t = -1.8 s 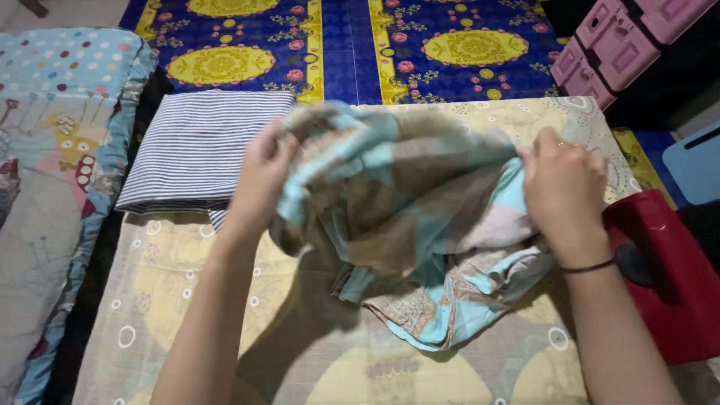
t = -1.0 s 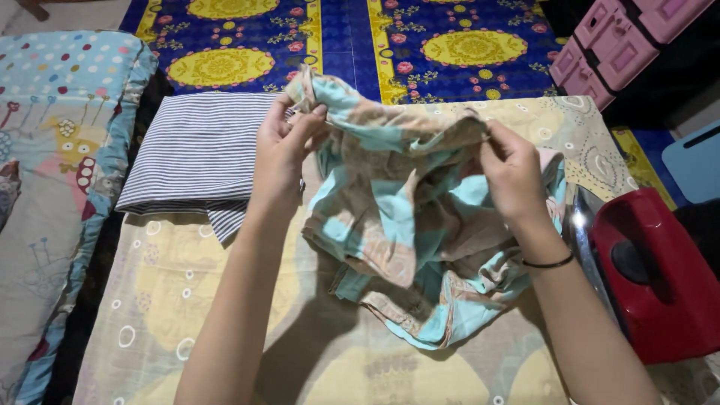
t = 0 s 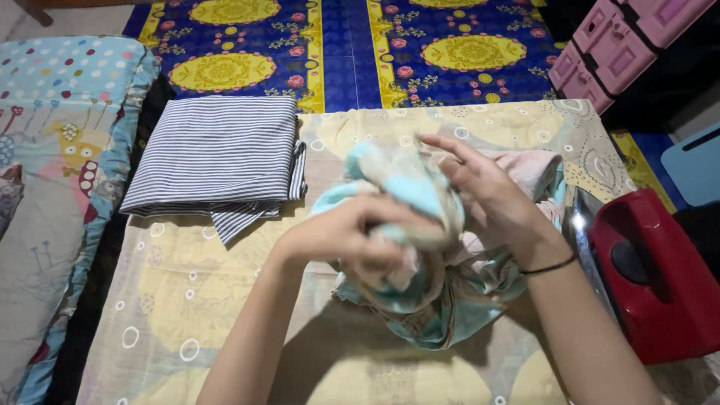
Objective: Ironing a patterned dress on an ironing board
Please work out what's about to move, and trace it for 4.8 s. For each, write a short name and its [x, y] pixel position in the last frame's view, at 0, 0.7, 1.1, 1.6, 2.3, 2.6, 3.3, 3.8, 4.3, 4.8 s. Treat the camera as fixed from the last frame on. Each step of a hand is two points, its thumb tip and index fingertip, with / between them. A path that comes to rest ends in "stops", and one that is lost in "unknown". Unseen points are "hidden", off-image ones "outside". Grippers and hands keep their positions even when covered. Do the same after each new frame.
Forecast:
turquoise and tan patterned dress: [428, 231] [425, 238] [421, 244] [413, 224] [403, 255] [418, 248] [384, 181] [398, 240] [384, 199] [390, 167]
left hand: [414, 259]/[441, 228] [383, 189]/[390, 181] [370, 156]/[356, 142] [333, 136]/[320, 138] [286, 285]/[313, 198] [398, 264]/[403, 238] [160, 142]/[197, 116] [411, 268]/[428, 164] [367, 111]/[370, 89] [320, 175]/[329, 113]
right hand: [438, 166]/[420, 136] [450, 188]/[442, 149] [397, 216]/[378, 177] [448, 156]/[436, 144] [470, 209]/[478, 179] [495, 199]/[537, 157] [594, 97]/[659, 38] [487, 207]/[469, 204] [513, 153]/[476, 142] [575, 112]/[561, 103]

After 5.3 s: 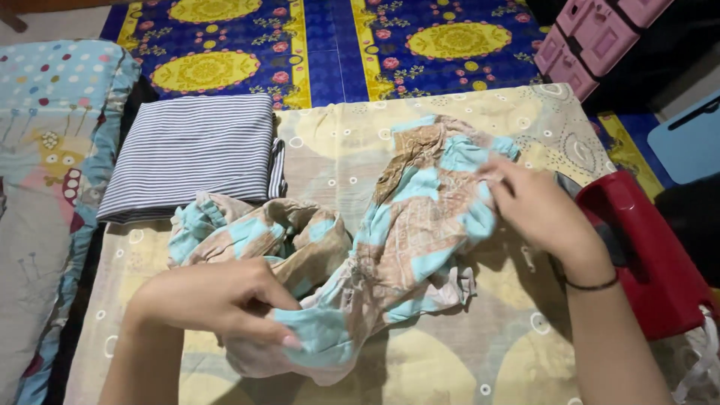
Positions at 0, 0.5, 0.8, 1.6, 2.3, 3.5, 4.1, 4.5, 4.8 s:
turquoise and tan patterned dress: [354, 253] [354, 256] [362, 257] [344, 278] [374, 265] [404, 190] [324, 110] [312, 121] [347, 193]
left hand: [299, 350]/[273, 347] [311, 315]/[307, 315] [337, 240]/[347, 226] [370, 227]/[382, 215] [283, 284]/[291, 221] [345, 182]/[293, 154] [80, 17]/outside unknown
right hand: [494, 183]/[473, 174] [499, 169]/[498, 146] [498, 162]/[488, 133] [423, 241]/[422, 182] [520, 167]/[559, 115] [548, 116]/[517, 123] [576, 140]/[539, 95] [559, 145]/[552, 99] [470, 142]/[450, 132]

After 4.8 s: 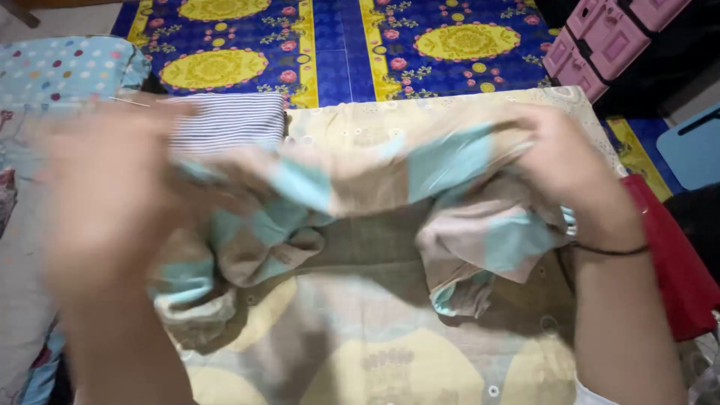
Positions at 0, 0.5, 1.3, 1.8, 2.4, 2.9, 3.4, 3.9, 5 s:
turquoise and tan patterned dress: [360, 191] [378, 192] [397, 199] [439, 200] [396, 187] [424, 178] [402, 227] [390, 244] [375, 207]
left hand: [237, 215]/[192, 116] [362, 131]/[373, 88] [346, 142]/[344, 139] [446, 174]/[433, 114] [372, 143]/[396, 148] [473, 166]/[537, 112] [427, 161]/[416, 138] [423, 170]/[423, 170] [295, 113]/[303, 122]
right hand: [486, 145]/[465, 134] [500, 219]/[480, 175] [474, 102]/[455, 116] [518, 164]/[482, 100] [497, 153]/[483, 142] [541, 74]/[536, 73] [452, 145]/[440, 90] [437, 159]/[443, 121] [537, 127]/[560, 101]

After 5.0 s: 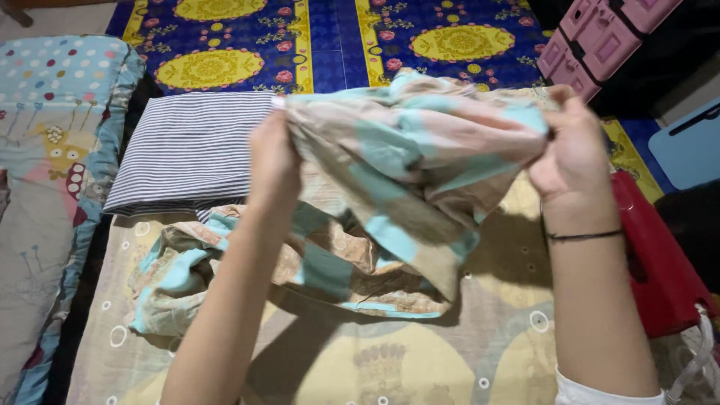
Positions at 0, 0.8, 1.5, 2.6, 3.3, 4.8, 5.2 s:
turquoise and tan patterned dress: [371, 202] [350, 218] [341, 222] [417, 233] [389, 236] [361, 223] [368, 231]
left hand: [290, 109]/[298, 118] [369, 191]/[380, 176] [310, 217]/[288, 200] [409, 206]/[411, 187] [329, 268]/[333, 262] [238, 63]/[231, 79] [286, 121]/[280, 83]
right hand: [533, 121]/[555, 95] [486, 80]/[440, 121] [344, 261]/[358, 180] [636, 115]/[679, 96] [494, 148]/[482, 116] [562, 98]/[538, 64] [555, 113]/[573, 75]

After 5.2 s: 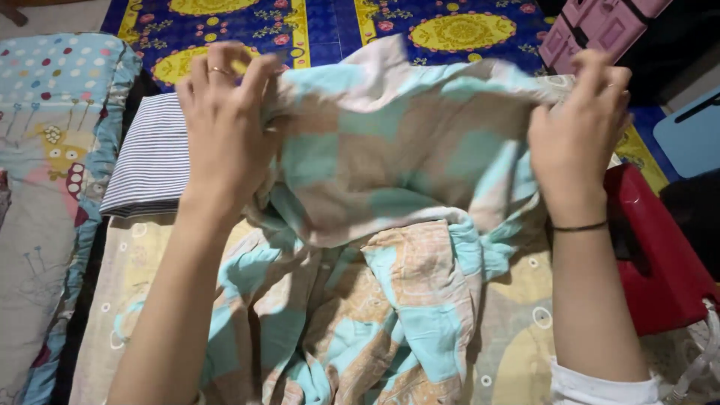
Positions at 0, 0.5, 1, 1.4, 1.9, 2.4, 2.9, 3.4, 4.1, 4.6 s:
turquoise and tan patterned dress: [366, 231] [361, 256] [388, 269] [374, 268] [386, 265] [366, 238] [363, 245] [350, 255] [340, 261] [363, 268]
left hand: [281, 120]/[274, 82] [310, 225]/[291, 217] [361, 309]/[334, 305] [362, 255]/[378, 249] [352, 188]/[357, 157] [122, 76]/[122, 38] [289, 156]/[266, 119] [269, 144]/[280, 132] [288, 111]/[283, 114] [353, 151]/[348, 145]
right hand: [552, 108]/[570, 70] [416, 202]/[407, 196] [537, 123]/[542, 106] [413, 242]/[385, 188] [472, 139]/[497, 105] [482, 147]/[506, 124] [489, 134]/[510, 130] [491, 261]/[473, 253] [401, 192]/[394, 146] [395, 140]/[393, 133]

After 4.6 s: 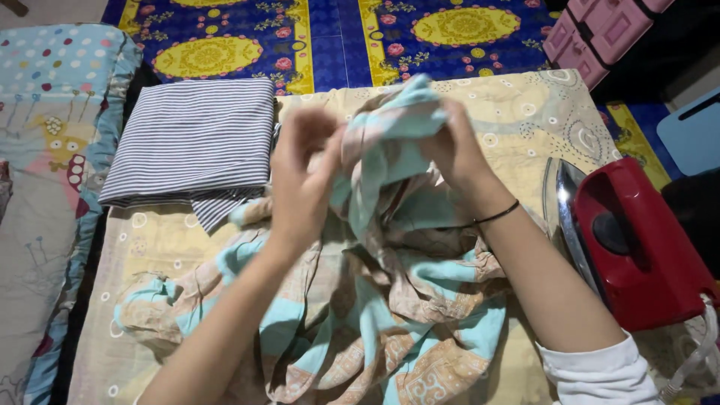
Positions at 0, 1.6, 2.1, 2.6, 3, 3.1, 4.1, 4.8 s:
turquoise and tan patterned dress: [360, 259] [344, 215] [339, 233] [346, 221] [352, 209] [352, 211] [353, 211] [357, 207]
left hand: [350, 141]/[345, 135] [57, 69]/[71, 54] [257, 155]/[230, 144] [313, 132]/[312, 134] [276, 100]/[258, 84] [292, 120]/[268, 117] [361, 253]/[372, 237] [331, 250]/[341, 224]
right hand: [393, 130]/[390, 123] [568, 38]/[566, 50] [484, 124]/[504, 109] [502, 115]/[510, 100] [502, 99]/[523, 82] [493, 110]/[515, 113] [439, 218]/[392, 244] [488, 199]/[470, 174]

